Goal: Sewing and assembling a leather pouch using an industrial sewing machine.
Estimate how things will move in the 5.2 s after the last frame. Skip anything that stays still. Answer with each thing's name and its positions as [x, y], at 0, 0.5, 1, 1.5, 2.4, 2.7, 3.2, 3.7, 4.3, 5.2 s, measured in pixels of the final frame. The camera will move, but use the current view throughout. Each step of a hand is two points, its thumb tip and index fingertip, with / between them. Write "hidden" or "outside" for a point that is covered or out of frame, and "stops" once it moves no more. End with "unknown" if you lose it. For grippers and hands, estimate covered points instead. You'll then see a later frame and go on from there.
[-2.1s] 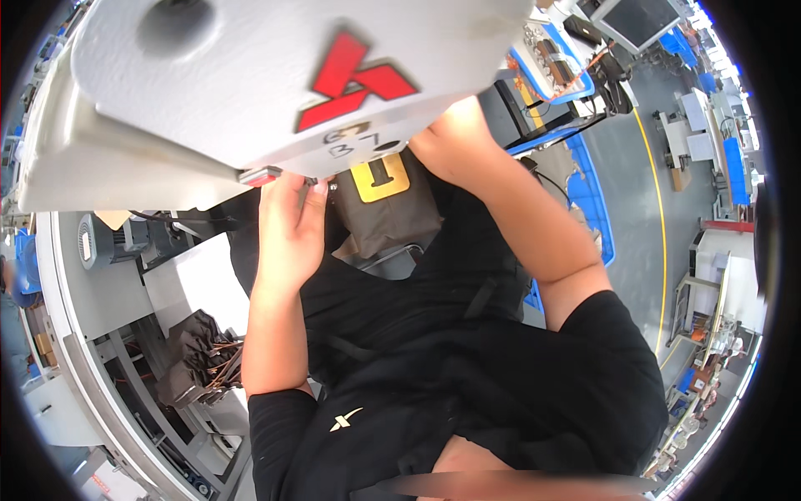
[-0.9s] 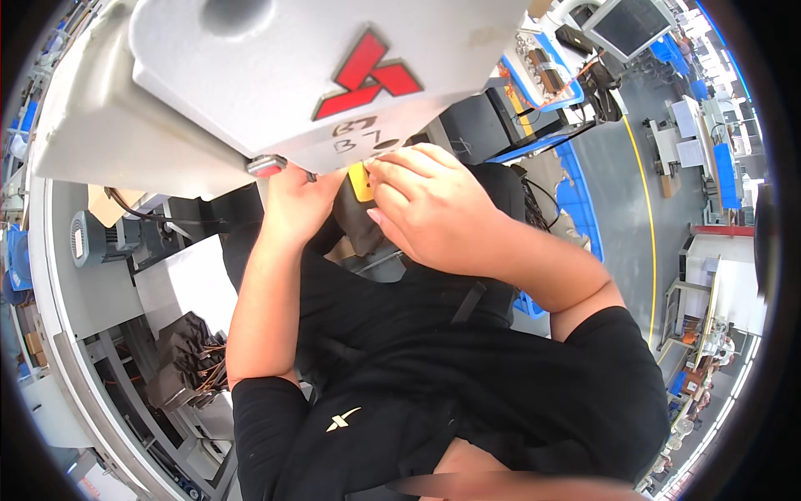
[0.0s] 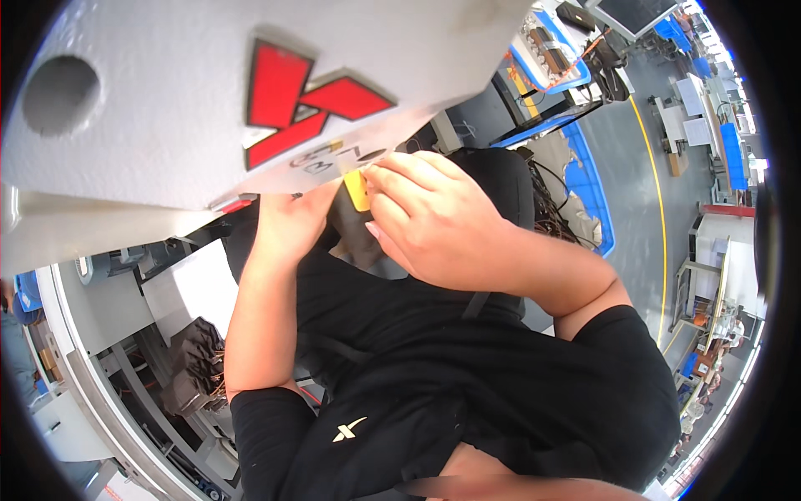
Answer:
dark brown leather zip pouch: [355, 228] [349, 222] [341, 207] [339, 208] [349, 231] [347, 236] [348, 231] [347, 208] [374, 193] [389, 231]
left hand: [333, 176]/[332, 156] [325, 178]/[327, 160] [289, 154]/[293, 142] [290, 162]/[291, 152] [314, 178]/[322, 160] [314, 180]/[324, 162] [315, 180]/[325, 161] [309, 148]/[318, 130] [325, 181]/[322, 156] [400, 288]/[390, 270]
right hand: [378, 226]/[378, 198] [384, 230]/[381, 192] [379, 222]/[369, 178] [382, 233]/[374, 184] [363, 257]/[369, 196] [364, 261]/[367, 198] [367, 253]/[365, 198] [373, 230]/[372, 172] [403, 209]/[419, 168] [456, 71]/[466, 69]

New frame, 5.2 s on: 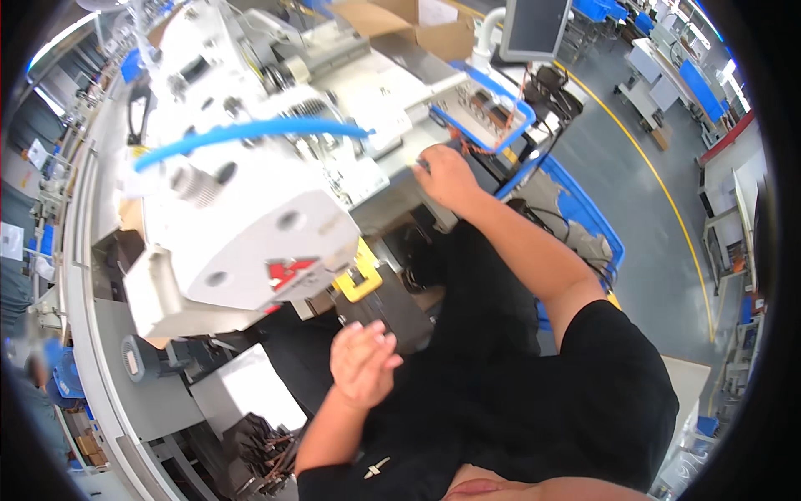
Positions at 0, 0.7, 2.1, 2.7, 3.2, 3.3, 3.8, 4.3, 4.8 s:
dark brown leather zip pouch: [386, 313] [392, 309] [424, 358] [425, 359] [427, 355] [422, 356] [423, 364] [429, 367] [424, 370]
black thread snips on orange cord: hidden [421, 141] hidden hidden [452, 198] [413, 276] [389, 297] [401, 293] [441, 156]
left hand: [404, 353]/[392, 341] [403, 343]/[401, 324] [439, 399]/[436, 384] [440, 399]/[438, 382] [450, 392]/[447, 376] [448, 390]/[444, 375] [452, 403]/[445, 388] [455, 407]/[449, 393] [448, 413]/[442, 397]
right hand: [416, 166]/[424, 161] [439, 151]/[435, 146] [522, 68]/[526, 68] [528, 68]/[531, 68] [449, 218]/[449, 183] [429, 280]/[415, 248] [402, 301]/[388, 292] [415, 300]/[400, 287] [443, 164]/[446, 149]

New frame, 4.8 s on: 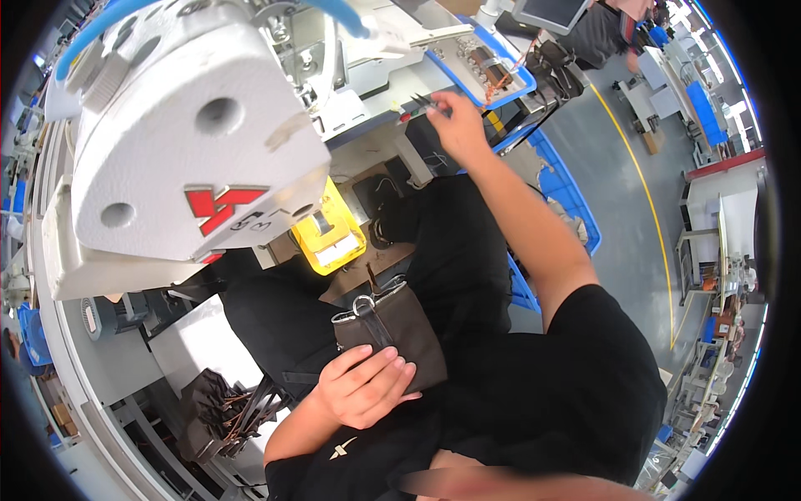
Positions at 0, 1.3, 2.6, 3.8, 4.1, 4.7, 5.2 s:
dark brown leather zip pouch: [390, 338] [328, 338] [342, 352] [340, 343] [346, 340] [258, 332] [251, 366]
left hand: [414, 387]/[408, 370] [254, 348]/[252, 355] [323, 398]/[313, 330] [329, 398]/[298, 318] [326, 400]/[287, 314] [213, 366]/[197, 355] [247, 373]/[237, 354]
right hand: [430, 112]/[435, 98] [393, 319]/[387, 310] [371, 388]/[386, 365] [361, 343]/[377, 336] [394, 304]/[398, 273] [340, 338]/[347, 321] [289, 335]/[268, 324]

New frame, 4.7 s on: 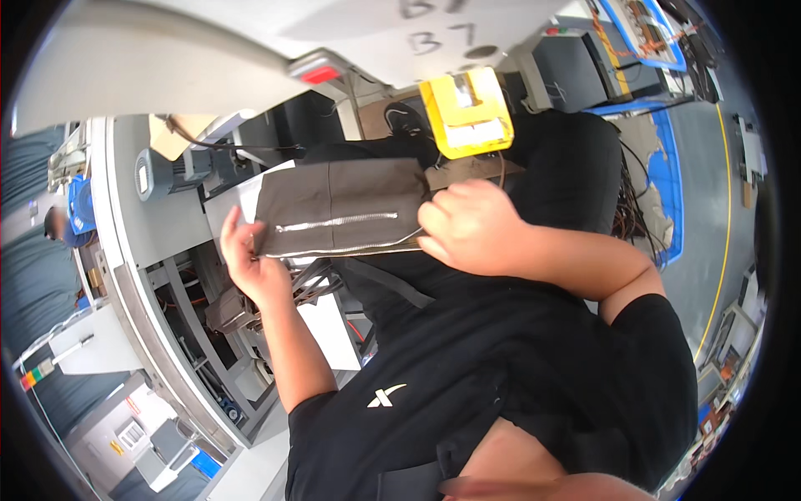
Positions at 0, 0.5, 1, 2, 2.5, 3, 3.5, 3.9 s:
dark brown leather zip pouch: [340, 207] [318, 244] [300, 249] [237, 303] [235, 302] [247, 269] [240, 308] [240, 308]
left hand: [270, 236]/[255, 221] [304, 249]/[300, 226] [274, 249]/[266, 233] [248, 290]/[238, 309] [241, 294]/[236, 309] [232, 261]/[218, 271] [338, 179]/[326, 167] [473, 226]/[484, 190]
right hand: [429, 239]/[444, 223] [365, 219]/[347, 201] [388, 218]/[385, 203] [342, 228]/[342, 225] [353, 192]/[355, 180] [654, 60]/[656, 63] [661, 80]/[664, 87] [616, 194]/[612, 205]

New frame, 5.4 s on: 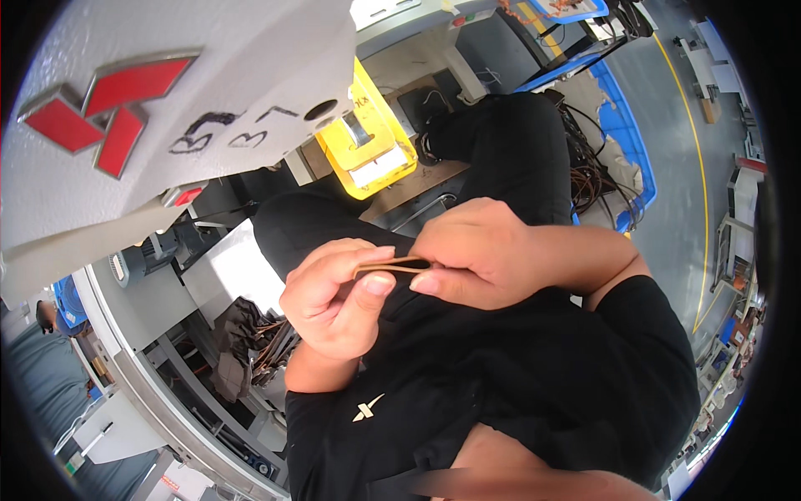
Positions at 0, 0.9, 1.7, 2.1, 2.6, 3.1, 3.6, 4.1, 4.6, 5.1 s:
short dark leather strip: [394, 264] [408, 274] [427, 95] [355, 123] [362, 120] [354, 115] [354, 118] [355, 109] [392, 53] [286, 110]
left hand: [392, 275]/[382, 248] [436, 315]/[405, 250] [254, 160]/[261, 148] [389, 196]/[335, 161] [370, 177]/[362, 137] [365, 187]/[368, 137] [370, 187]/[368, 138] [372, 181]/[358, 144] [357, 174]/[340, 145] [230, 185]/[250, 166]
right hand: [414, 290]/[431, 268] [435, 280]/[428, 275] [428, 107]/[416, 85] [349, 104]/[351, 86] [344, 102]/[344, 87] [346, 102]/[348, 93] [372, 112]/[364, 98] [394, 138]/[368, 115] [554, 108]/[551, 106] [544, 182]/[544, 186]

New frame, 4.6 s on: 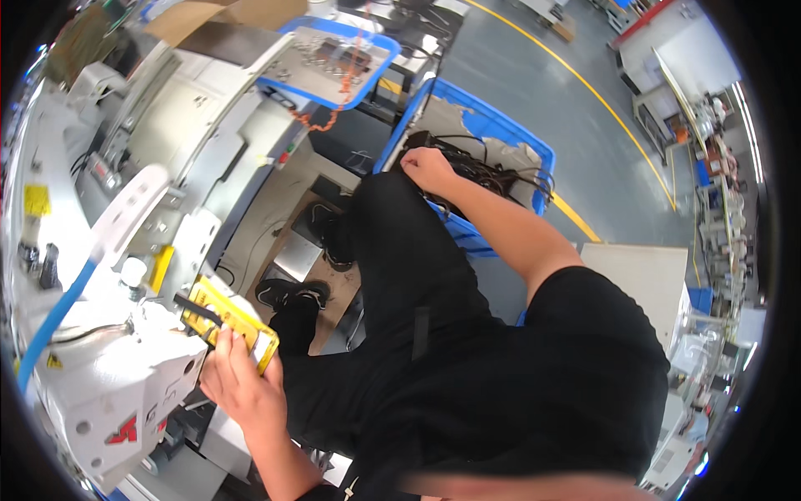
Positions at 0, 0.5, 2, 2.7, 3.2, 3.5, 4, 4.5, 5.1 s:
short dark leather strip: [198, 309] [190, 327] [210, 327] stops
dark brown leather zip pouch: hidden [447, 200] [405, 284] [311, 397] [292, 394] [302, 383] [315, 398] [314, 366] [323, 366]
left hand: [260, 346]/[235, 336] [188, 386]/[195, 364] [376, 316]/[366, 307] [246, 417]/[286, 381] [280, 408]/[275, 372] [301, 386]/[289, 374] [286, 404]/[292, 359] [295, 405]/[297, 346] [277, 399]/[308, 349]
right hand: [405, 165]/[403, 164] [450, 218]/[452, 221] [486, 244]/[459, 240] [352, 384]/[322, 378] [321, 416]/[278, 352] [326, 405]/[283, 362] [352, 391]/[300, 384] [336, 363]/[308, 325] [329, 319]/[339, 317]

